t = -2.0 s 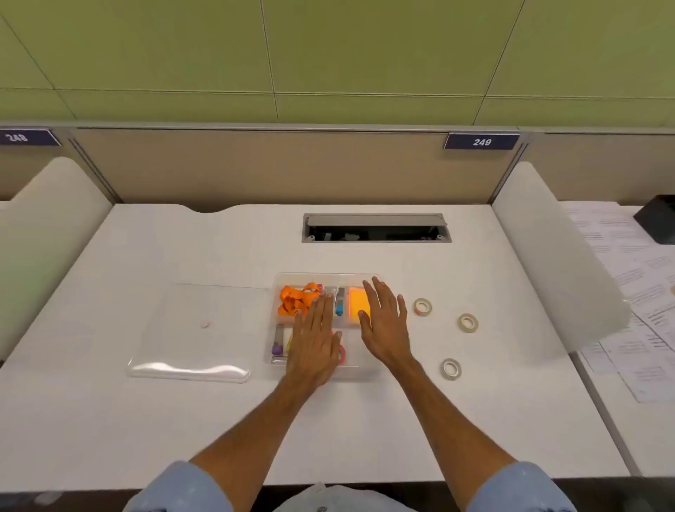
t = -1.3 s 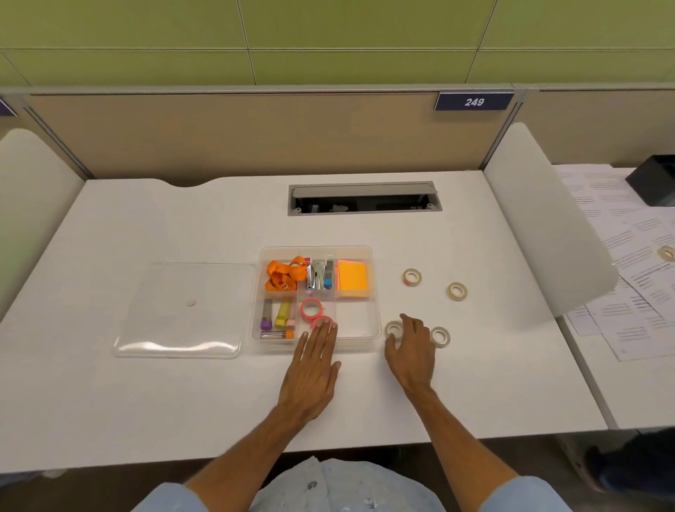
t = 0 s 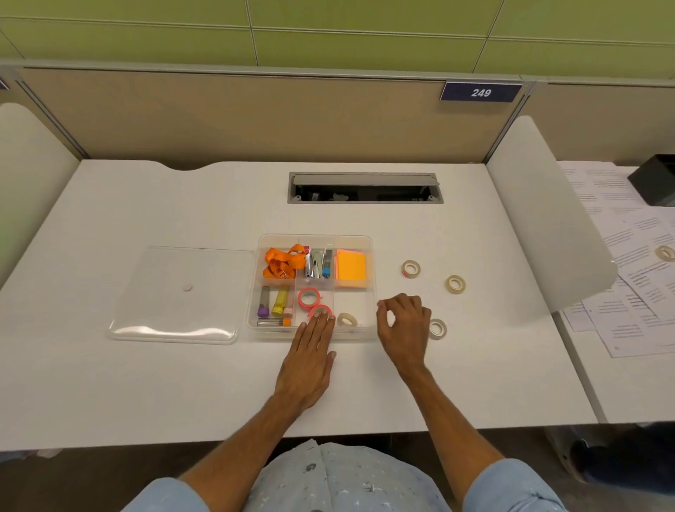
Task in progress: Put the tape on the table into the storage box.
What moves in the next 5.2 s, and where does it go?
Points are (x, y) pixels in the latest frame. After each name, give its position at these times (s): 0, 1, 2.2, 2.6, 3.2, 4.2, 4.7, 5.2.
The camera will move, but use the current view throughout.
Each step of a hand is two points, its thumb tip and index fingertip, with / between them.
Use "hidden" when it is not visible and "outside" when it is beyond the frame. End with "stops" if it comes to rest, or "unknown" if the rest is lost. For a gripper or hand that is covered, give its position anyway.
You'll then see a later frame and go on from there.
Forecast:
small beige tape roll: (437, 328) (397, 311) (351, 319) stops
small beige tape roll: (410, 269) (410, 269) (410, 269) (405, 294) (379, 288) (361, 293) stops
small beige tape roll: (455, 284) (455, 284) (455, 284) (455, 284) (455, 284) (461, 278) (437, 299) (390, 291)
right hand: (386, 306)/(384, 308) (393, 315)/(400, 303) (409, 295)/(417, 275) (409, 311)/(412, 298) (377, 300)/(382, 285) (440, 305)/(449, 287) (443, 321)/(445, 308) (388, 300)/(396, 286)

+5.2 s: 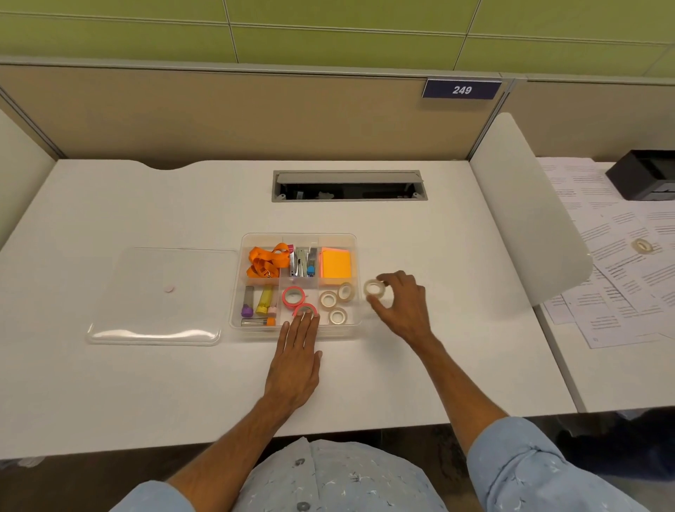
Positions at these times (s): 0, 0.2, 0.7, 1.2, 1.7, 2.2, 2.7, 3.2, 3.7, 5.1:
small beige tape roll: (346, 291) (346, 291) (346, 291) (345, 292) (345, 292) (344, 292) (345, 289) (327, 291) stops
small beige tape roll: (373, 288) (350, 300) hidden hidden hidden (342, 311) (342, 311) hidden hidden (333, 314)
right hand: (371, 297)/(380, 283) (346, 308)/(354, 293) (341, 313)/(339, 300) (330, 325)/(328, 310) (339, 315)/(334, 296) (345, 311)/(347, 297) (346, 304)/(347, 292) (331, 308)/(333, 297) (334, 305)/(339, 291) (337, 318)/(336, 316)

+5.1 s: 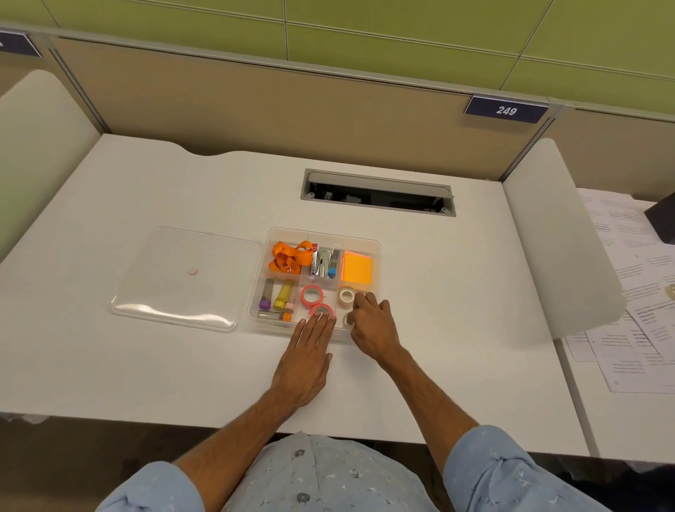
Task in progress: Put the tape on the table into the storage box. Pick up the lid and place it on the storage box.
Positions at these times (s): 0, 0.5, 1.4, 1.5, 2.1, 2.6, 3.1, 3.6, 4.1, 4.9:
clear plastic lid: (190, 277) (190, 277) (190, 277) (190, 277) (190, 277) (190, 277) (190, 277) (190, 277) (190, 277) (167, 277)
left hand: (331, 353)/(328, 320) (331, 352)/(328, 320) (332, 350)/(329, 319) (332, 349)/(329, 319) (330, 354)/(327, 322) (330, 353)/(328, 321) (319, 340)/(314, 307) (207, 314)/(199, 287) (175, 338)/(171, 307) (167, 324)/(174, 292)
right hand: (353, 323)/(352, 320) (358, 318)/(355, 306) (345, 318)/(360, 304) (338, 316)/(355, 303) (347, 319)/(358, 316) (347, 320)/(353, 320) (345, 297)/(348, 285) (244, 313)/(240, 288) (203, 334)/(200, 321) (175, 321)/(180, 314)

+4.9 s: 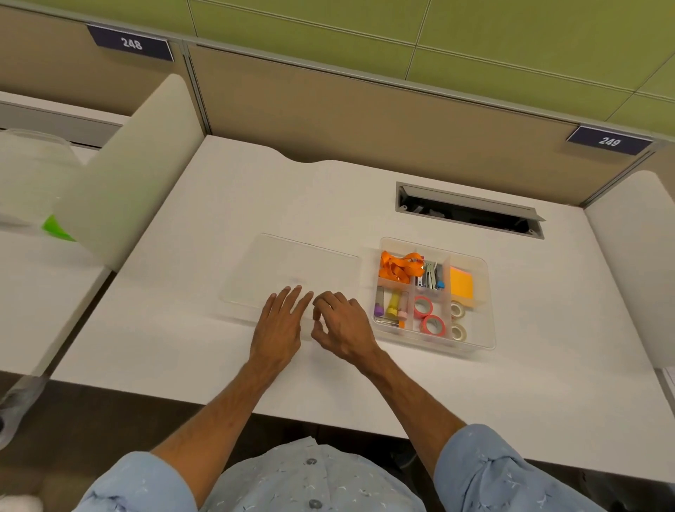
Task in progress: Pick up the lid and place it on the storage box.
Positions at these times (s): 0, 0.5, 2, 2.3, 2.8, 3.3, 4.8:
clear plastic lid: (292, 278) (276, 269) (431, 286) (432, 289) (432, 293) (436, 294) (443, 291)
left hand: (293, 323)/(304, 293) (275, 281)/(292, 270) (370, 291)/(370, 272) (373, 288)/(372, 274) (373, 286)/(371, 275) (377, 292)/(369, 275) (418, 273)/(410, 247)
right hand: (315, 322)/(318, 315) (359, 299)/(346, 276) (496, 303)/(495, 290) (494, 306)/(495, 294) (497, 306)/(494, 295) (497, 306)/(501, 293) (467, 278)/(471, 258)

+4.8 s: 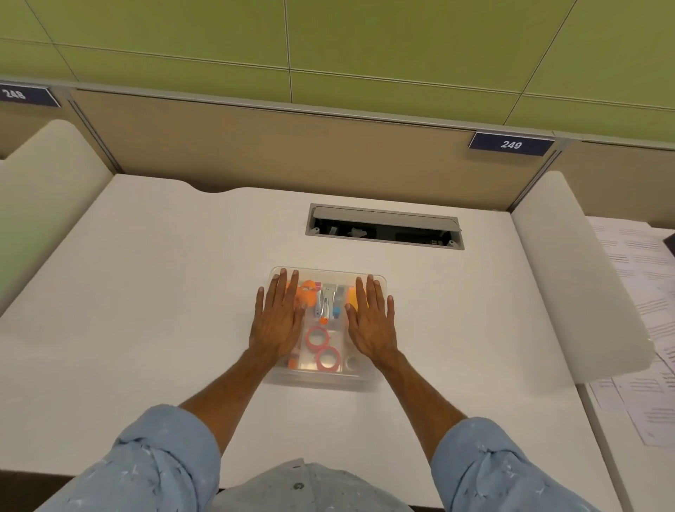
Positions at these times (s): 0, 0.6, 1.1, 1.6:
left hand: (300, 304)/(292, 277) (311, 298)/(302, 270) (313, 297)/(303, 271) (319, 272)/(313, 243)
right hand: (352, 305)/(362, 282) (338, 295)/(352, 273) (338, 295)/(353, 272) (340, 273)/(354, 248)

